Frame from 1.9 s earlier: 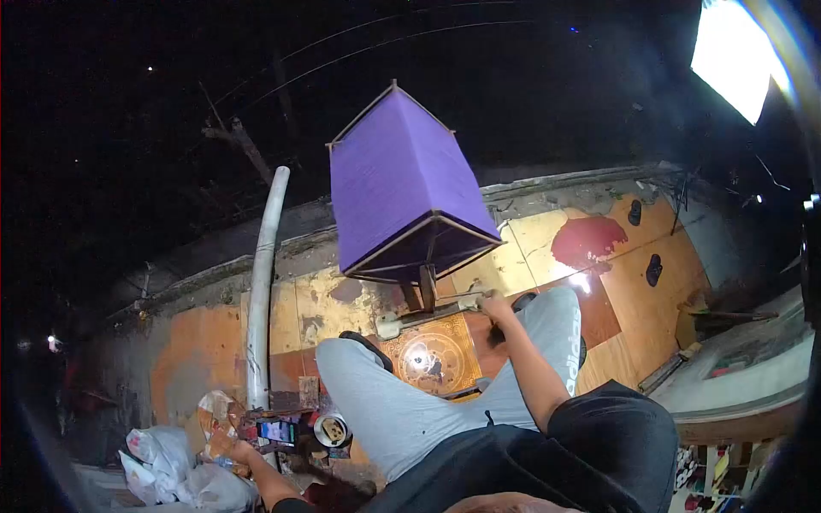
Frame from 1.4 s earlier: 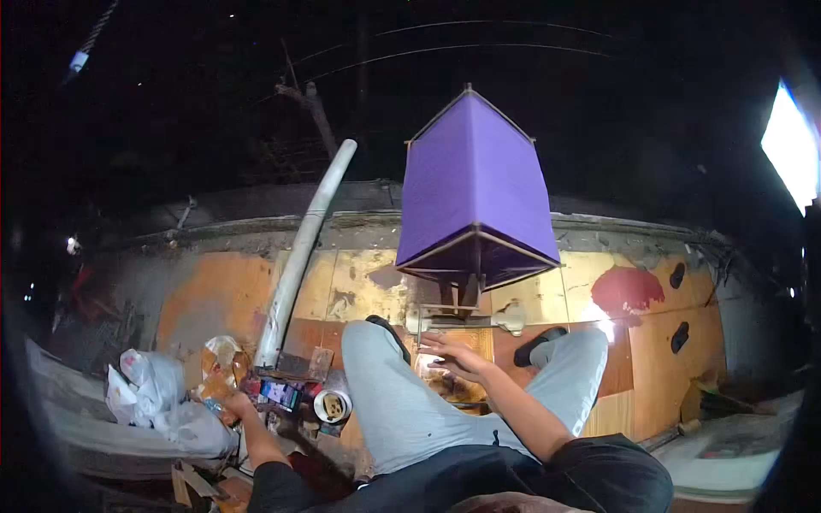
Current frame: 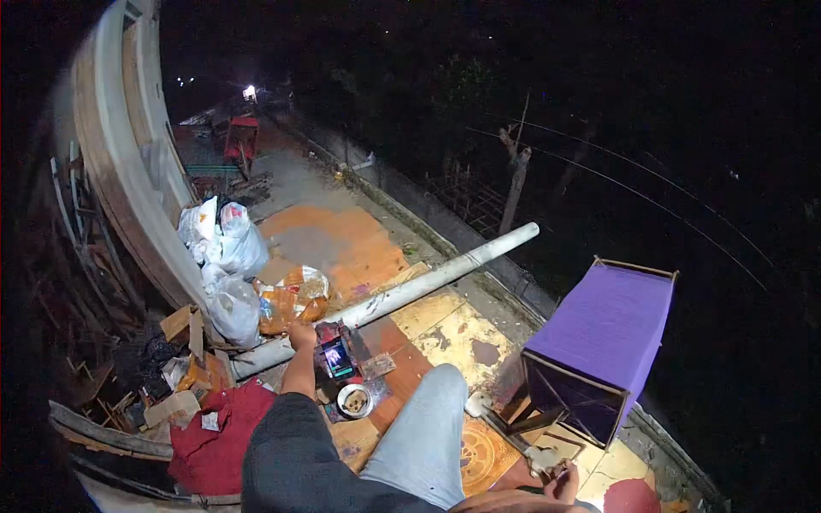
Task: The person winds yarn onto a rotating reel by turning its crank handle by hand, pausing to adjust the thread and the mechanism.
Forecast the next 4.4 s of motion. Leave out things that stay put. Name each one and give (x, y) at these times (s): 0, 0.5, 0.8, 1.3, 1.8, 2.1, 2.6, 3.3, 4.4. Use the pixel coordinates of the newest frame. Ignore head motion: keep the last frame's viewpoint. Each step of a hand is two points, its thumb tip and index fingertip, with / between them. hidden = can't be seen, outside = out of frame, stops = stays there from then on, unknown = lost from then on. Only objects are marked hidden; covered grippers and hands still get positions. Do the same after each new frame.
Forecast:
purple yarn reel with crank: (600, 349) (603, 347) (612, 344) (619, 351) (619, 352) (625, 351) (613, 349) stops
right hand: (571, 462)/(563, 465) (500, 447)/(500, 447) (501, 439)/(495, 427) (566, 470)/(565, 473) (478, 436)/(490, 426) (542, 451)/(537, 441) (523, 453)/(526, 456) (560, 466)/(555, 463) (568, 460)/(562, 460)

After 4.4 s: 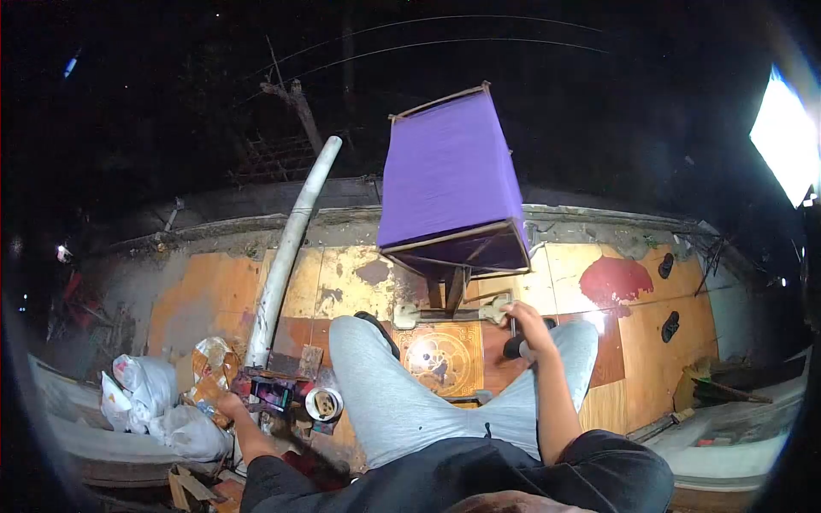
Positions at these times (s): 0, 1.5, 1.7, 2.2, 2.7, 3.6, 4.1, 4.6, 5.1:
purple yarn reel with crank: (452, 185) (465, 185) (470, 184) (464, 185) (460, 185) (460, 184) (458, 183) (464, 184) (468, 184)
right hand: (506, 311)/(501, 314) (452, 331)/(456, 329) (417, 348)/(415, 335) (512, 311)/(514, 314) (418, 348)/(421, 336) (444, 339)/(448, 334) (485, 317)/(477, 317) (447, 339)/(454, 332) (477, 311)/(466, 308)

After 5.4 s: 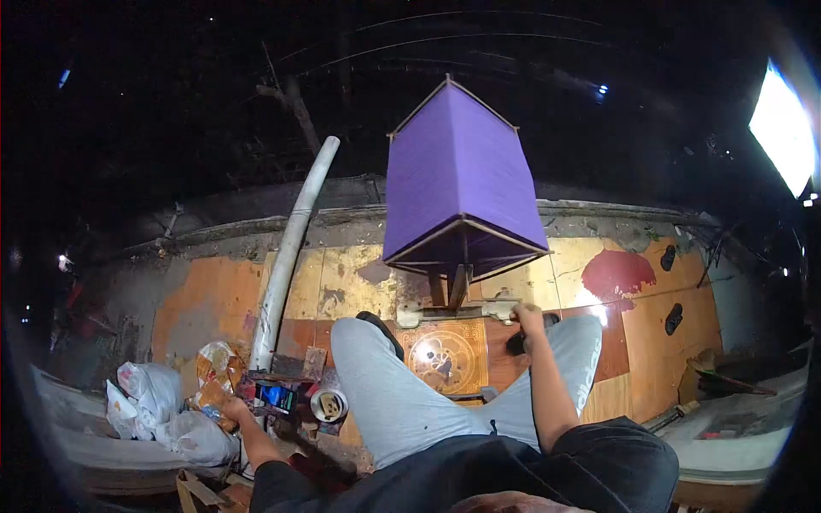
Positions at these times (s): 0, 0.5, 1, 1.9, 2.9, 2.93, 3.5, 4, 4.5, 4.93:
left hand: (227, 395)/(227, 399) (226, 395)/(225, 398) (224, 390)/(216, 393) (226, 395)/(223, 399) (216, 394)/(210, 386) (213, 395)/(214, 384) (215, 403)/(207, 403) (223, 389)/(213, 387) (225, 390)/(224, 394) (226, 392)/(221, 394)
right hand: (512, 306)/(511, 311) (420, 347)/(411, 342) (518, 308)/(519, 314) (509, 311)/(502, 312) (492, 325)/(485, 328) (503, 321)/(497, 326) (438, 351)/(436, 339) (498, 309)/(487, 309) (447, 334)/(453, 334) (460, 323)/(443, 326)

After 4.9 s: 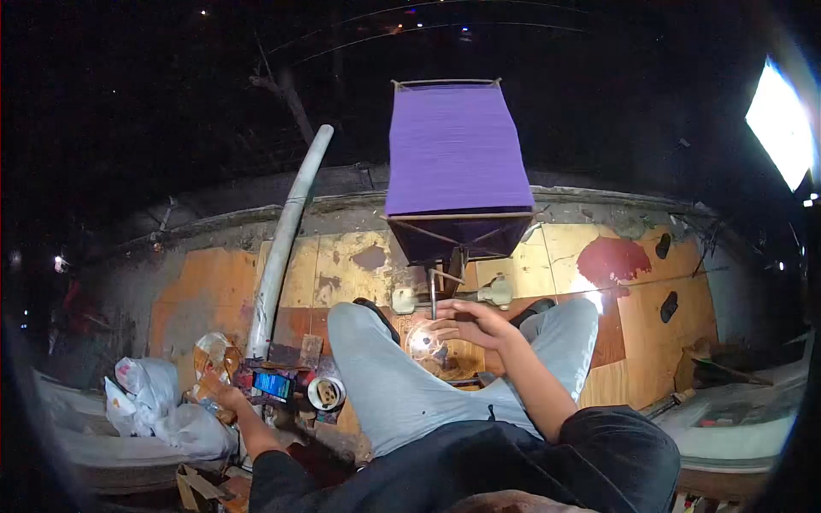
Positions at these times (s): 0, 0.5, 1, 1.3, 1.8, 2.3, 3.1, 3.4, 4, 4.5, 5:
right hand: (457, 304)/(439, 308) (491, 302)/(498, 299) (427, 314)/(421, 305) (505, 284)/(500, 287) (440, 320)/(444, 317) (479, 305)/(463, 293) (409, 344)/(413, 316) (464, 324)/(454, 303) (436, 331)/(447, 320) (486, 288)/(474, 292) (448, 324)/(450, 323)

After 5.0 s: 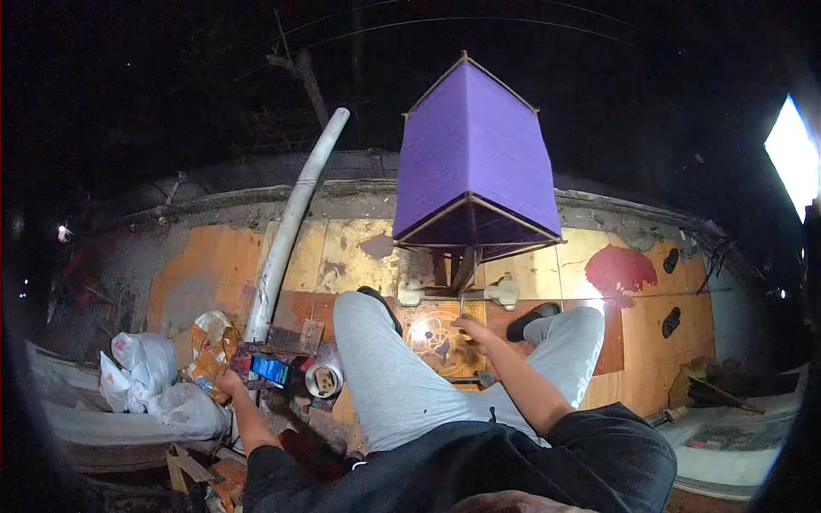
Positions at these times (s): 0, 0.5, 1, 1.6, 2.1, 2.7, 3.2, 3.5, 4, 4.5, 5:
right hand: (455, 322)/(456, 320) (485, 302)/(475, 303) (464, 318)/(481, 306) (501, 295)/(491, 297) (456, 318)/(463, 312) (510, 294)/(506, 301) (440, 323)/(448, 316) (442, 318)/(427, 311) (510, 300)/(512, 300) (435, 317)/(424, 309) (521, 295)/(518, 299)

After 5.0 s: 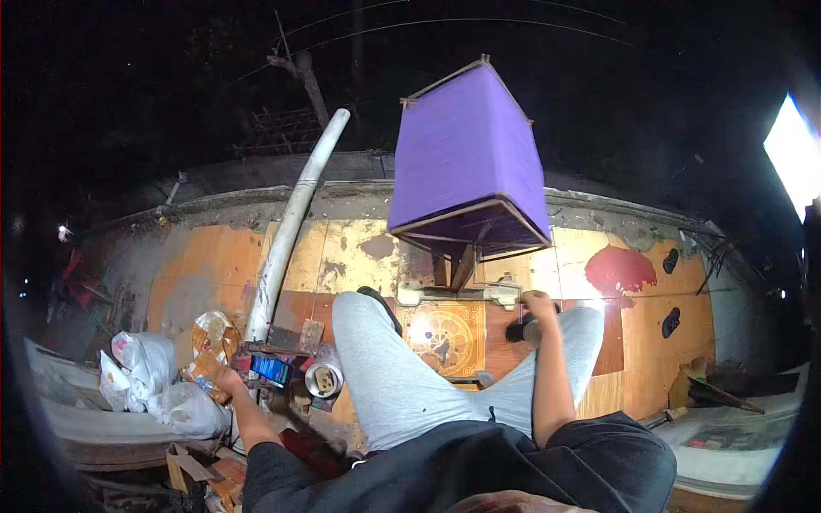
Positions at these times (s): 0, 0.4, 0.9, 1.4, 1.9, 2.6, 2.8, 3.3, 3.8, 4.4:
right hand: (520, 295)/(517, 298) (418, 328)/(416, 315) (526, 282)/(527, 281) (419, 330)/(423, 312) (518, 295)/(513, 295) (425, 328)/(420, 312) (460, 315)/(451, 307) (494, 303)/(500, 304) (431, 318)/(425, 313) (494, 311)/(496, 305)

